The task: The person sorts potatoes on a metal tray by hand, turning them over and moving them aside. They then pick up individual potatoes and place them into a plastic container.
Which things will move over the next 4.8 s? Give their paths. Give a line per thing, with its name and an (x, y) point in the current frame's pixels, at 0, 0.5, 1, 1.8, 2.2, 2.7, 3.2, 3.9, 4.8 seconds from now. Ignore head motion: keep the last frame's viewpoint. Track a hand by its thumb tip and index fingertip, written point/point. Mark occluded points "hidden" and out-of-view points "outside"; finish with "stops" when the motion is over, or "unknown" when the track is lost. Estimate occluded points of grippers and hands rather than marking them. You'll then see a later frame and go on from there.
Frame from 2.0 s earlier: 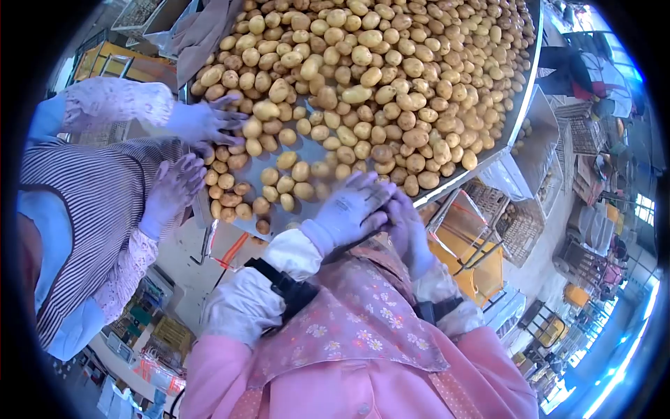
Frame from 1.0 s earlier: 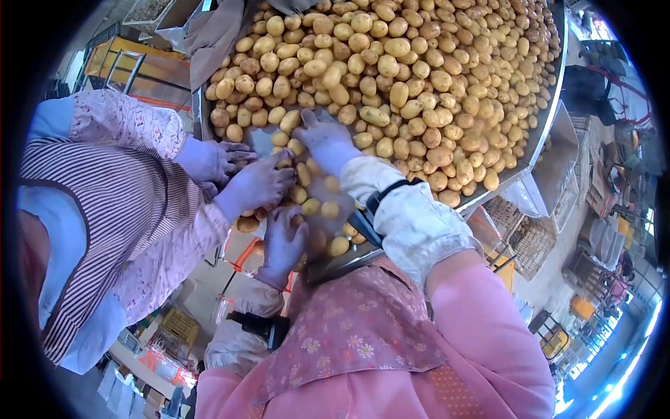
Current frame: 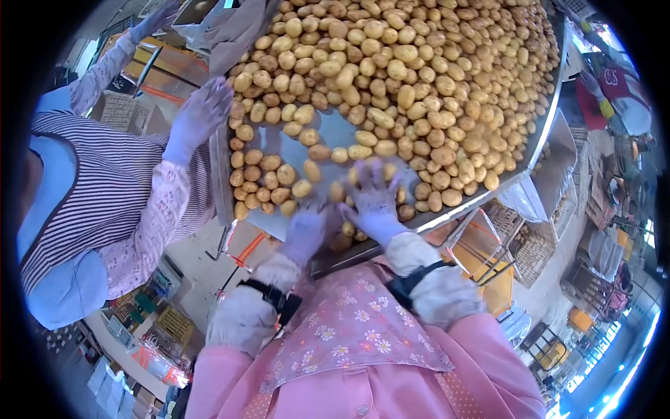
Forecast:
loose yellow potatoes: (340, 178) (300, 176) (341, 187) (339, 188) (314, 211) (352, 209) (332, 171) (340, 183) (346, 194)
small brown potato: hidden hidden hidden hidden (351, 186) (506, 261) hidden hidden hidden
left hand: (323, 219)/(330, 204) (278, 211)/(272, 192) (377, 237)/(377, 207) (314, 197)/(319, 187) (281, 227)/(282, 214) (445, 239)/(450, 214) (309, 234)/(307, 211) (334, 242)/(341, 223) (349, 243)/(358, 222)
right hand: (352, 205)/(349, 179) (318, 171)/(307, 141) (409, 220)/(411, 207) (361, 182)/(351, 170) (345, 199)/(336, 185) (497, 251)/(508, 240) (359, 158)/(368, 122) (367, 221)/(367, 193) (463, 230)/(476, 210)

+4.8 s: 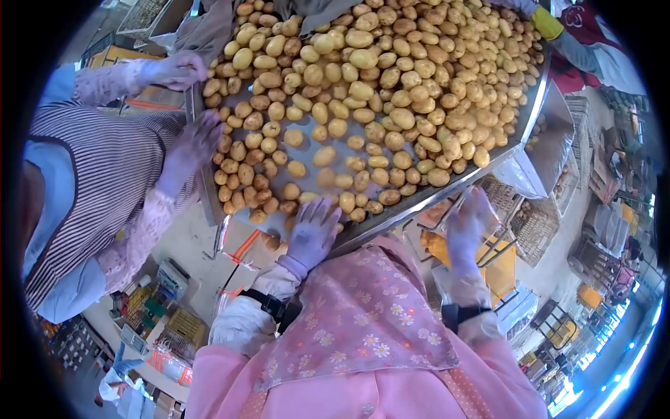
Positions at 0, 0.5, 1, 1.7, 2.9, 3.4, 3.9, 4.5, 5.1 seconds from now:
loose yellow potatoes: (325, 183) (288, 169) (314, 185) (332, 170) (317, 188) (305, 159) (299, 172) (327, 186) (315, 197)
left hand: (335, 232)/(341, 211) (273, 230)/(264, 207) (312, 217)/(300, 194) (310, 186)/(308, 168) (279, 194)/(278, 174) (257, 206)/(254, 206) (247, 171)/(243, 160) (328, 229)/(333, 209) (283, 241)/(276, 225)
right hand: (453, 212)/(465, 189) (313, 143)/(316, 107) (357, 204)/(355, 184) (353, 174)/(360, 145) (462, 210)/(473, 193) (349, 157)/(347, 133) (353, 214)/(341, 187) (429, 212)/(423, 201) (451, 222)/(455, 208)

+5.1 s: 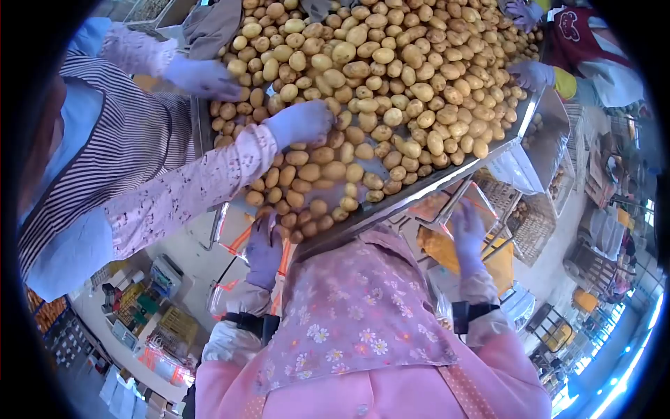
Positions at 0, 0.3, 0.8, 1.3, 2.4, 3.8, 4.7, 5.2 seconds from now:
loose yellow potatoes: (314, 183) (331, 178) (325, 165) (310, 165) (297, 145) (336, 166) (329, 148) (344, 169)
left hand: (280, 229)/(274, 212) (293, 210)/(286, 195) (318, 207)/(325, 189) (294, 201)/(297, 182) (279, 142)/(268, 121) (329, 217)/(333, 195) (316, 194)/(320, 168) (347, 188)/(350, 169)
right hand: (450, 211)/(454, 198) (389, 182)/(389, 166) (369, 149)/(368, 133) (344, 197)/(337, 187) (304, 179)/(294, 149) (369, 196)/(368, 168) (330, 171)/(320, 154) (483, 205)/(488, 192)

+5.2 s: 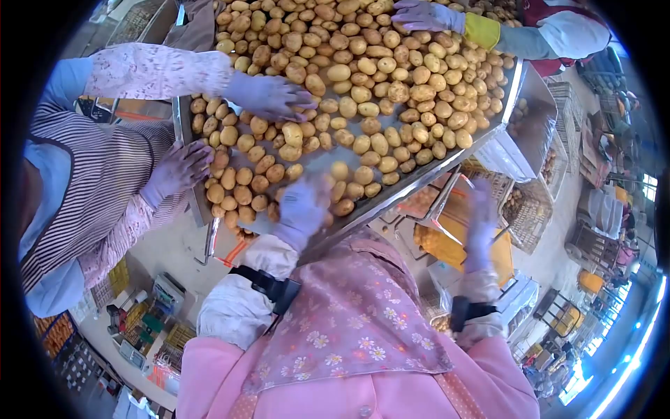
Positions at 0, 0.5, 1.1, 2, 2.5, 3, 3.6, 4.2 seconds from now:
loose yellow potatoes: (325, 173) (323, 168) (296, 158) (295, 187) (311, 168) (282, 137) (282, 178) (256, 196)
left hand: (330, 191)/(331, 172) (292, 202)/(292, 184) (266, 156)/(264, 141) (373, 219)/(379, 185) (303, 172)/(296, 145) (266, 160)/(262, 140) (271, 233)/(271, 215) (250, 192)/(230, 181)
right hand: (472, 195)/(476, 182) (379, 133)/(373, 113) (309, 115)/(309, 102) (385, 216)/(382, 191) (347, 171)/(352, 149) (284, 121)/(283, 102) (357, 157)/(350, 129) (355, 182)/(352, 158)

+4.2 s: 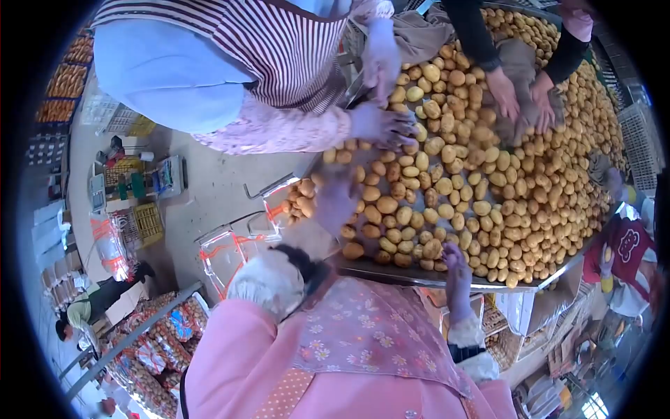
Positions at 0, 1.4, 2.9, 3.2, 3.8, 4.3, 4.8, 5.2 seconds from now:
loose yellow potatoes: (382, 209) (404, 205) (435, 219) (426, 216) (418, 188) (422, 227) (415, 202) (412, 207)
left hand: (365, 193)/(356, 170) (353, 194)/(356, 178) (412, 268)/(426, 267) (377, 232)/(393, 225) (353, 207)/(362, 191) (388, 226)/(393, 207) (386, 182)/(397, 168) (375, 214)/(383, 200)
right hand: (440, 256)/(447, 237) (457, 294)/(463, 286) (469, 284)/(472, 279) (511, 303)/(528, 299) (443, 181)/(468, 167) (447, 257)/(457, 243) (424, 202)/(424, 182) (446, 200)/(448, 189)

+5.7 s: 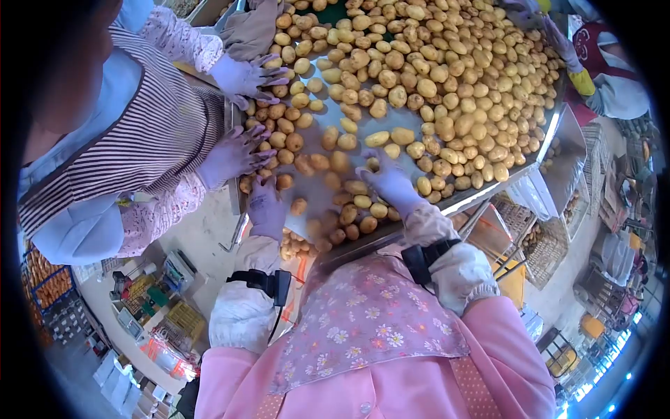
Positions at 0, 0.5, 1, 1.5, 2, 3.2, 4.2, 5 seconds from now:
loose yellow potatoes: (330, 183) (382, 188) (394, 176) (340, 134) (354, 161) (340, 161) (374, 169) (341, 163)
small yellow potato: (373, 163) (424, 240) hidden hidden hidden hidden hidden hidden
left hand: (274, 192)/(272, 178) (405, 235)/(405, 216) (399, 211)/(412, 197) (325, 189)/(324, 172) (355, 240)/(362, 226) (293, 191)/(292, 178) (316, 186)/(319, 175) (302, 162)/(294, 142)
right hand: (361, 175)/(369, 157) (427, 241)/(426, 228) (442, 196)/(451, 172) (355, 111)/(368, 86) (374, 203)/(377, 176) (375, 135)/(379, 116) (433, 198)/(425, 186) (366, 190)/(372, 162)

